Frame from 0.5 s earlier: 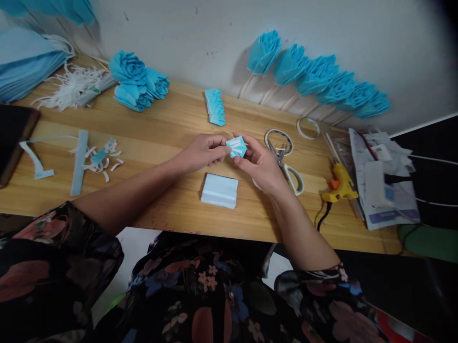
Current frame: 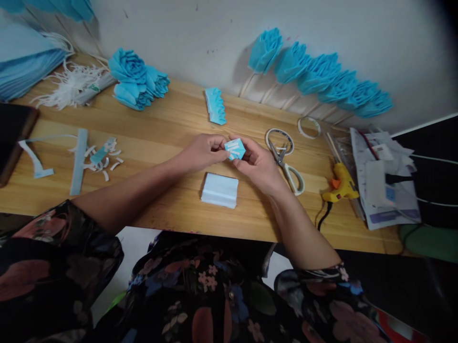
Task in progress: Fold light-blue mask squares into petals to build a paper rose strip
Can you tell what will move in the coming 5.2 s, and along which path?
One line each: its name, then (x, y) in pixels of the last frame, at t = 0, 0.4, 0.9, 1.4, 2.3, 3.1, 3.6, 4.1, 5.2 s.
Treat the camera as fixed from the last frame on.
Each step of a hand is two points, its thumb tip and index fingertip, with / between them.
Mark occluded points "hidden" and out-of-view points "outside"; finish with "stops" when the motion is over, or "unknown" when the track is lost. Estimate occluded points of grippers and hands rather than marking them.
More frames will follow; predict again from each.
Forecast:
folded light-blue mask petal: (235, 149) (235, 154) (234, 154) (235, 146) (233, 146) (230, 147) (232, 140) stops
left hand: (230, 157)/(225, 156) (230, 160)/(224, 160) (232, 149)/(224, 153) (230, 134)/(221, 140) (231, 147)/(230, 147) (231, 135)/(228, 140) (227, 124)/(222, 134) (229, 141)/(228, 140) (216, 112)/(211, 120)
right hand: (228, 160)/(227, 137) (239, 151)/(238, 150) (238, 152)/(238, 153) (243, 144)/(240, 150) (235, 151)/(232, 151) (238, 148)/(234, 149) (239, 141)/(236, 143) (234, 142)/(229, 144) (238, 138)/(236, 142)

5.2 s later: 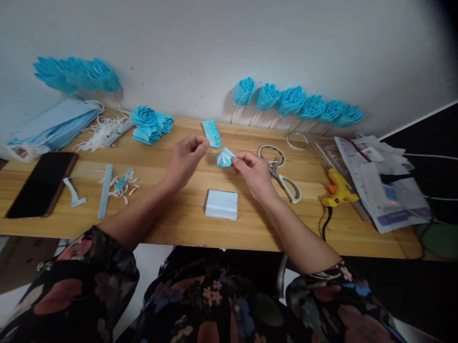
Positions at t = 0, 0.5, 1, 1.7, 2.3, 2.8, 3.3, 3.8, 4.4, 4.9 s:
left hand: (210, 141)/(207, 147) (131, 173)/(123, 179) (200, 167)/(202, 166) (222, 159)/(224, 160) (223, 161)/(223, 161) (221, 160)/(223, 164) (217, 156)/(217, 161) (119, 169)/(113, 170) (228, 156)/(222, 160) (228, 159)/(221, 164)
right hand: (231, 158)/(230, 161) (229, 159)/(231, 161) (229, 159)/(230, 156) (230, 161)/(228, 154) (229, 163)/(224, 155) (229, 163)/(224, 155) (230, 162)/(227, 153) (235, 157)/(231, 149) (231, 161)/(226, 151) (226, 165)/(223, 150)

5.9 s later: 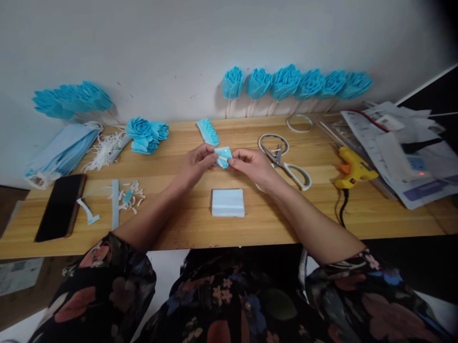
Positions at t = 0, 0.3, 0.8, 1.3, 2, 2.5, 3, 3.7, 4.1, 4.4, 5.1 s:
folded light-blue mask petal: (223, 156) (226, 153) (225, 155) (225, 153) (229, 148) (227, 151) (225, 155) (221, 152) (221, 151) (223, 148) (227, 156)
left hand: (220, 155)/(216, 159) (220, 159)/(220, 162) (220, 160)/(220, 163) (219, 157)/(218, 160) (146, 176)/(144, 176) (149, 185)/(145, 168) (220, 159)/(215, 163) (219, 158)/(214, 166) (217, 159)/(213, 167) (215, 157)/(211, 170) (222, 165)/(221, 165)
right hand: (227, 161)/(231, 167) (228, 158)/(232, 163) (227, 161)/(231, 167) (228, 159)/(232, 164) (233, 152)/(234, 158) (230, 155)/(232, 161) (227, 159)/(230, 165) (224, 163)/(234, 168) (224, 164)/(233, 167) (226, 161)/(234, 165) (224, 165)/(232, 168)

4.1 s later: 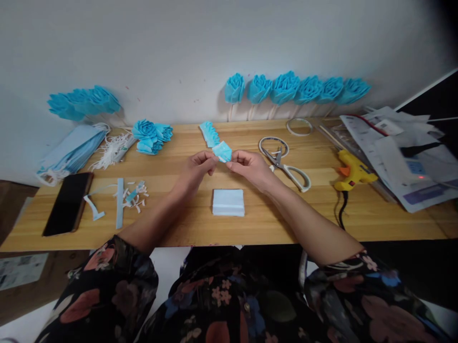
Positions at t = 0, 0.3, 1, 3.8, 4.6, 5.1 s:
folded light-blue mask petal: (223, 152) (225, 149) (229, 156) (245, 134) (248, 133) (250, 132)
strip of joined blue petals: (210, 134) (210, 134) (210, 134) (210, 134) (246, 158) (246, 155)
left hand: (218, 159)/(215, 167) (216, 158)/(213, 169) (223, 165)/(223, 165) (202, 125)/(201, 129) (238, 126)/(237, 138) (244, 154)/(236, 164)
right hand: (225, 164)/(234, 167) (228, 162)/(235, 166) (225, 165)/(233, 168) (253, 134)/(251, 139) (259, 134)/(256, 138) (260, 130)/(259, 135)

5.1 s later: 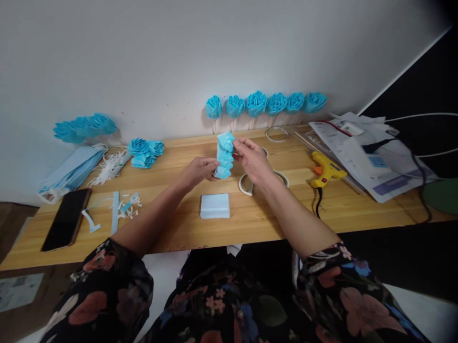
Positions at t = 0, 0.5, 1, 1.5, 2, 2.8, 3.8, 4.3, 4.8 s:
folded light-blue mask petal: (226, 142) (211, 166) (211, 169) (212, 168) (213, 168) (216, 169) (214, 166) (216, 169) (216, 170)
strip of joined blue petals: (224, 162) (203, 143) (207, 146) (208, 145) (211, 147) (216, 147) (211, 144) (215, 148) (216, 148)
left hand: (224, 161)/(220, 171) (201, 149)/(202, 160) (204, 151)/(205, 161) (205, 151)/(207, 161) (211, 162)/(212, 152) (214, 163)/(215, 152) (210, 161)/(210, 148) (213, 162)/(213, 152) (213, 164)/(213, 154)
right hand: (233, 140)/(235, 144) (214, 163)/(217, 165) (213, 166)/(216, 161) (214, 165)/(218, 160) (216, 163)/(220, 160) (212, 165)/(213, 161) (218, 157)/(217, 161) (214, 163)/(221, 167) (216, 161)/(220, 168)

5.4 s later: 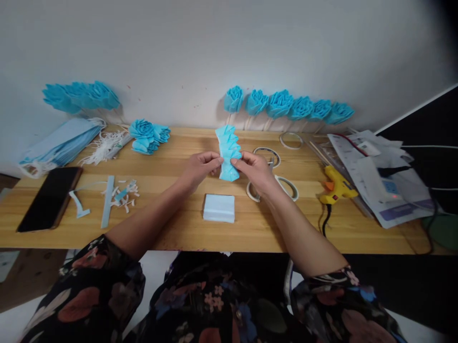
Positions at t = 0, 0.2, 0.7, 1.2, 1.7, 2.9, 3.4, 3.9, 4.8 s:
folded light-blue mask petal: (229, 173) (229, 175) (227, 175) (229, 179) (227, 183) (228, 190) (228, 192) (229, 192) (229, 185)
strip of joined blue petals: (228, 151) (229, 153) (226, 154) (231, 157) (229, 160) (231, 169) (229, 172) (231, 173) (226, 164)
left hand: (227, 159)/(220, 168) (226, 160)/(220, 168) (225, 160)/(218, 167) (226, 158)/(221, 169) (225, 160)/(220, 167) (229, 162)/(222, 169) (227, 161)/(220, 167) (229, 162)/(222, 170) (217, 147)/(213, 156)
right hand: (229, 160)/(234, 165) (229, 161)/(231, 165) (237, 153)/(234, 163) (232, 157)/(234, 163) (231, 158)/(235, 168) (232, 155)/(236, 162) (229, 159)/(235, 167) (234, 153)/(235, 159) (231, 156)/(228, 160)

